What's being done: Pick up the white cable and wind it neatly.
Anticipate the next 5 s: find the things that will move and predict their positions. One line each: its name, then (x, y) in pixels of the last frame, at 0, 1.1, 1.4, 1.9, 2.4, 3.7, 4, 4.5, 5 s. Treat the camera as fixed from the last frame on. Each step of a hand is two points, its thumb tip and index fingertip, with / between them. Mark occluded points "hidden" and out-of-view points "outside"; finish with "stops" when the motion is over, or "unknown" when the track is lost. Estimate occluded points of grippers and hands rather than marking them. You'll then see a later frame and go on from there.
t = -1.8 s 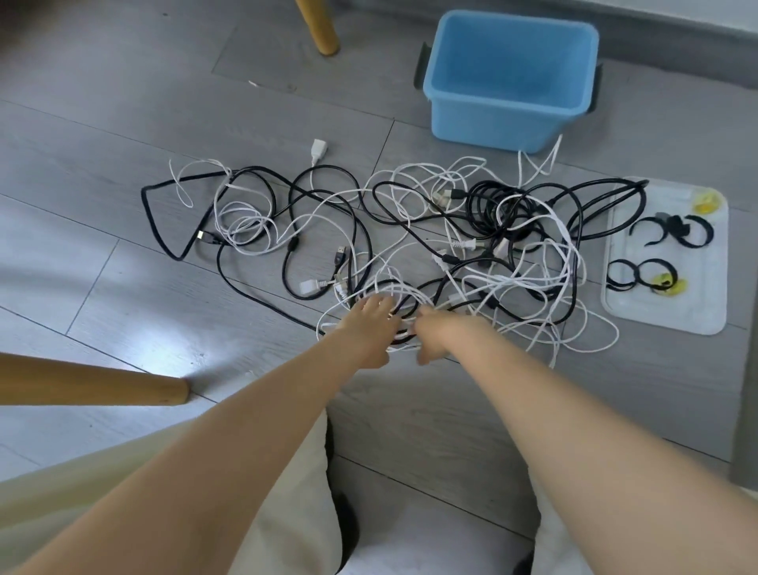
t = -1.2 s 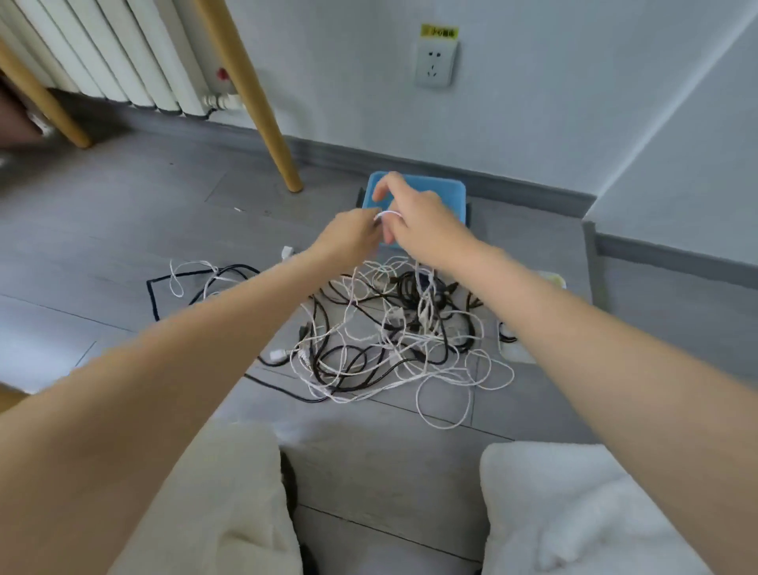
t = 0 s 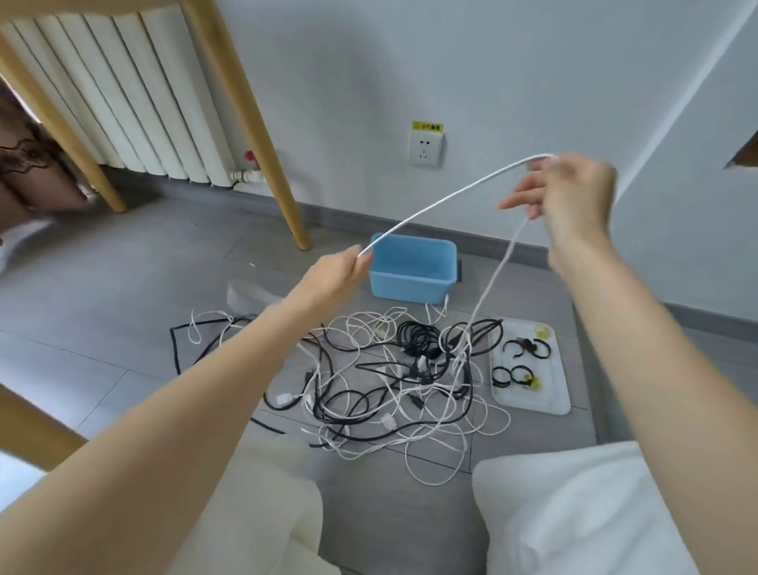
white power cable with plug: (456, 193) (426, 258) (419, 213) (426, 279) (472, 217) (437, 286) (393, 307) (456, 211) (411, 244)
left hand: (365, 253)/(359, 276) (394, 238)/(386, 240) (404, 232)/(406, 222) (465, 233)/(460, 258) (424, 264)/(406, 292) (452, 222)/(471, 229) (412, 244)/(415, 235) (394, 275)/(398, 295) (438, 177)/(493, 177)
right hand: (555, 164)/(528, 169) (449, 283)/(442, 250) (445, 228)/(446, 233) (453, 252)/(443, 241) (496, 255)/(500, 227) (454, 305)/(458, 324) (403, 314)/(418, 337) (499, 177)/(495, 206) (436, 269)/(447, 295)

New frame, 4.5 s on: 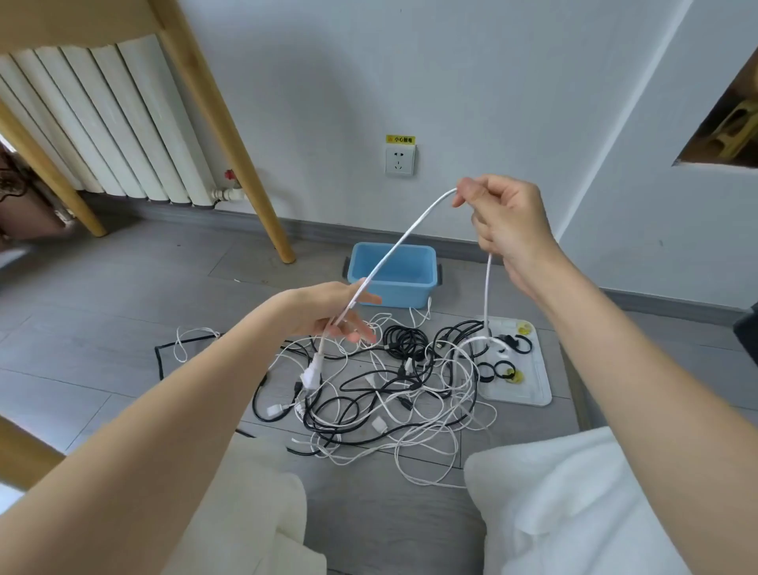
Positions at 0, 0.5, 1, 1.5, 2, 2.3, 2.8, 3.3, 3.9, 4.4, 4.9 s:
white power cable with plug: (426, 213) (387, 246) (394, 272) (396, 247) (380, 265) (401, 269) (331, 244) (411, 281) (358, 259) (393, 257) (364, 235)
left hand: (373, 276)/(379, 296) (404, 182)/(453, 179) (394, 245)/(422, 258) (401, 174)/(448, 175) (379, 245)/(408, 261) (422, 211)/(476, 222) (314, 186)/(336, 182) (433, 223)/(488, 251) (380, 218)/(383, 221) (425, 217)/(455, 269) (366, 180)/(378, 183)
right hand: (460, 179)/(457, 205) (412, 268)/(423, 291) (415, 230)/(437, 253) (393, 258)/(412, 290) (411, 232)/(452, 250) (423, 208)/(425, 237) (377, 234)/(425, 264) (416, 238)/(429, 254) (365, 282)/(401, 305) (412, 231)/(431, 231) (373, 270)/(384, 314)

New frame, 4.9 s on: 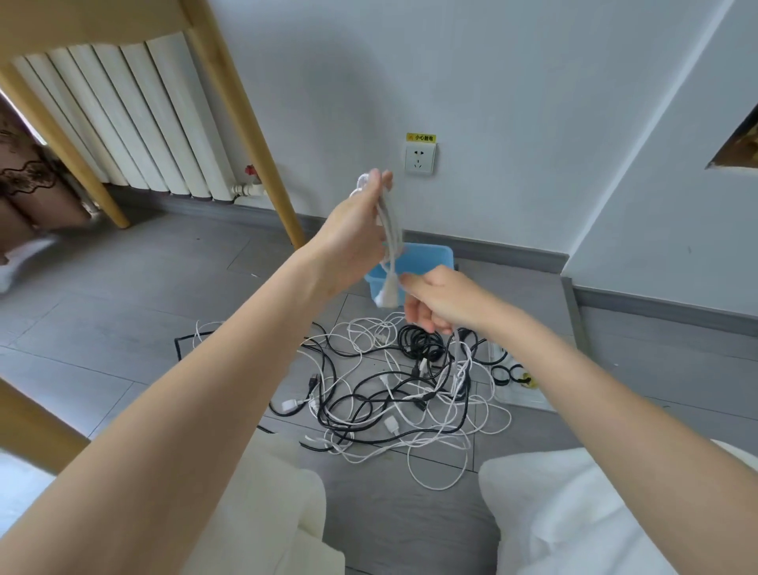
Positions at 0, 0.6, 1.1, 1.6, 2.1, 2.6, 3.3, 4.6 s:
white power cable with plug: (388, 237) (440, 289) (366, 194) (370, 211) (359, 223) (406, 250) (352, 242) (375, 226)
left hand: (393, 182)/(404, 184) (455, 301)/(443, 320) (385, 194)/(377, 208) (383, 215)/(376, 231) (369, 228)/(383, 246) (424, 257)/(422, 284) (353, 194)/(368, 218) (380, 147)/(448, 173)
right hand: (397, 272)/(406, 317) (445, 225)/(478, 253) (459, 216)/(448, 244) (427, 244)/(433, 268) (440, 178)/(428, 210) (511, 126)/(484, 157) (388, 295)/(417, 312) (409, 286)/(427, 302)

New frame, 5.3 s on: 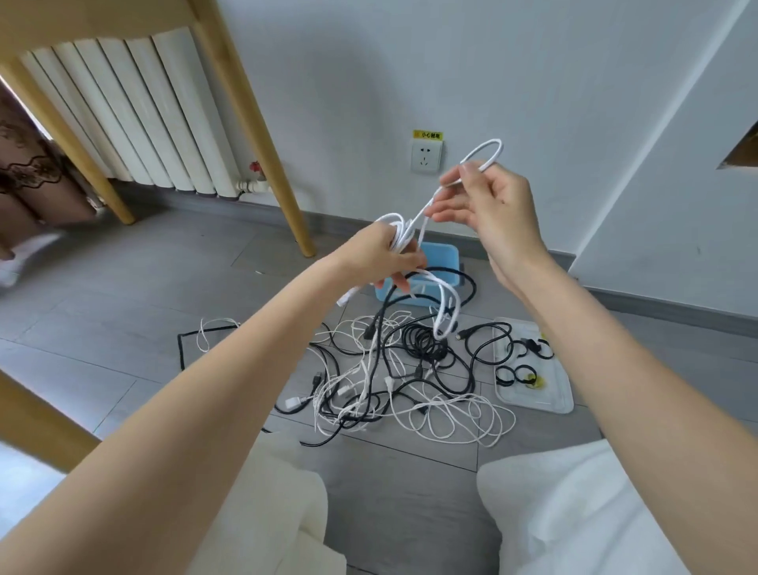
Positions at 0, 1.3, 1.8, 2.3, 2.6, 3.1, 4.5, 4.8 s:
white power cable with plug: (406, 235) (378, 187) (386, 217) (395, 216) (386, 224) (378, 216) (374, 221) (355, 238)
thick black cable: (388, 311) (403, 280) (383, 271) (402, 272) (380, 262) (384, 244) (439, 415) (439, 415)
left hand: (424, 257)/(415, 263) (394, 190)/(399, 208) (408, 226)/(417, 232) (414, 249)/(416, 234) (403, 262)/(411, 253) (384, 243)/(397, 251) (404, 234)/(400, 248) (376, 170)/(407, 184)
right hand: (463, 166)/(442, 183) (411, 251)/(404, 257) (418, 238)/(420, 235) (423, 252)/(430, 244) (457, 233)/(462, 223) (444, 259)/(441, 254) (416, 270)/(431, 208) (410, 260)/(405, 257)

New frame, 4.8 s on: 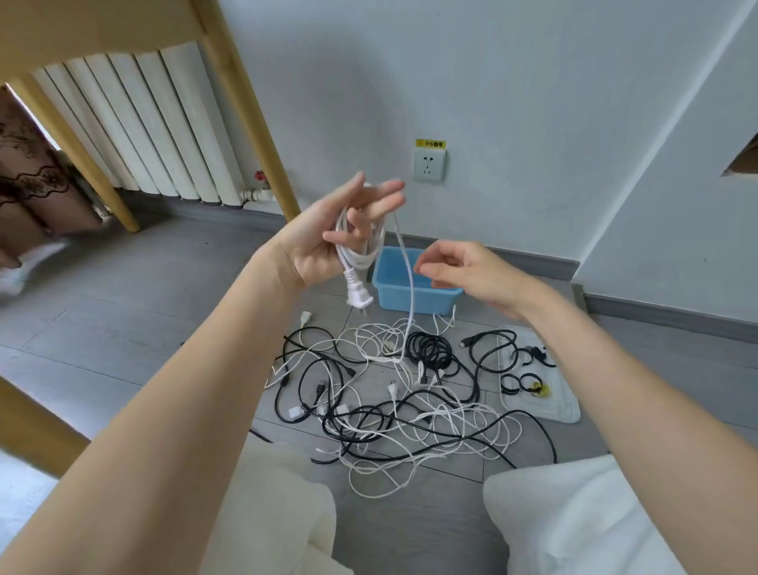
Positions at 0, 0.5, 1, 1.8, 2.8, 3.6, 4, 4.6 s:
white power cable with plug: (361, 249) (365, 225) (329, 230) (423, 243) (390, 262) (379, 210) (386, 253) (415, 292)
left hand: (382, 182)/(412, 195) (363, 163)/(368, 171) (315, 186)/(323, 201) (449, 180)/(502, 245) (393, 213)/(403, 243) (362, 133)/(431, 150) (406, 178)/(405, 242) (451, 273)/(430, 292)
right hand: (416, 270)/(411, 267) (396, 291)/(407, 313) (419, 310)/(413, 319) (426, 264)/(434, 279) (423, 236)/(455, 263) (429, 248)/(444, 291) (407, 293)/(425, 302) (422, 251)/(442, 271)

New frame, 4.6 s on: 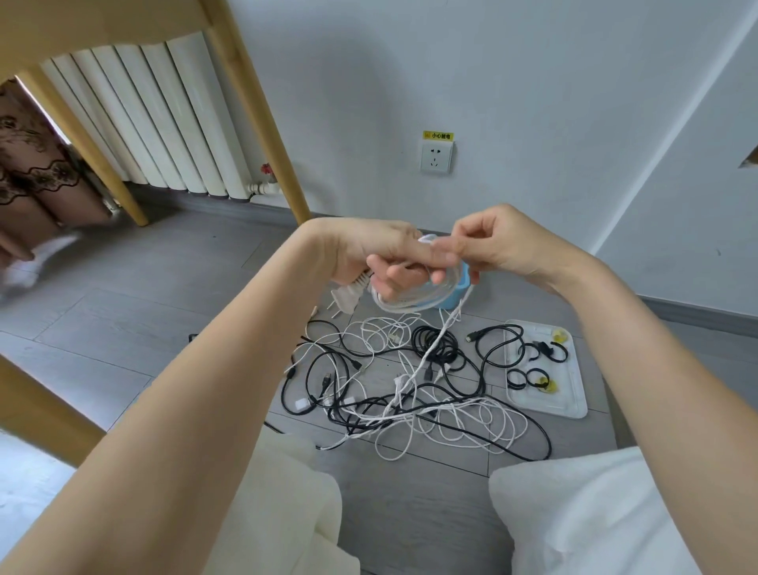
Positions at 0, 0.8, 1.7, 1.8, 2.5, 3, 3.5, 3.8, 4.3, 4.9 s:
white power cable with plug: (420, 285) (418, 212) (370, 200) (394, 213) (390, 234) (452, 234) (386, 204) (376, 174) (368, 227) (373, 234)
left hand: (456, 265)/(436, 284) (412, 163)/(403, 189) (349, 131)/(372, 168) (396, 144)/(409, 192) (404, 186)/(379, 209) (464, 177)/(460, 217) (367, 140)/(377, 166) (425, 138)/(427, 180) (368, 158)/(374, 196) (382, 171)/(390, 212)
right hand: (428, 243)/(447, 264) (499, 156)/(481, 185) (412, 259)/(409, 274) (424, 248)/(434, 258) (446, 249)/(461, 277) (462, 249)/(458, 273) (401, 282)/(404, 301) (413, 290)/(438, 300) (420, 248)/(429, 262) (424, 240)/(434, 257)

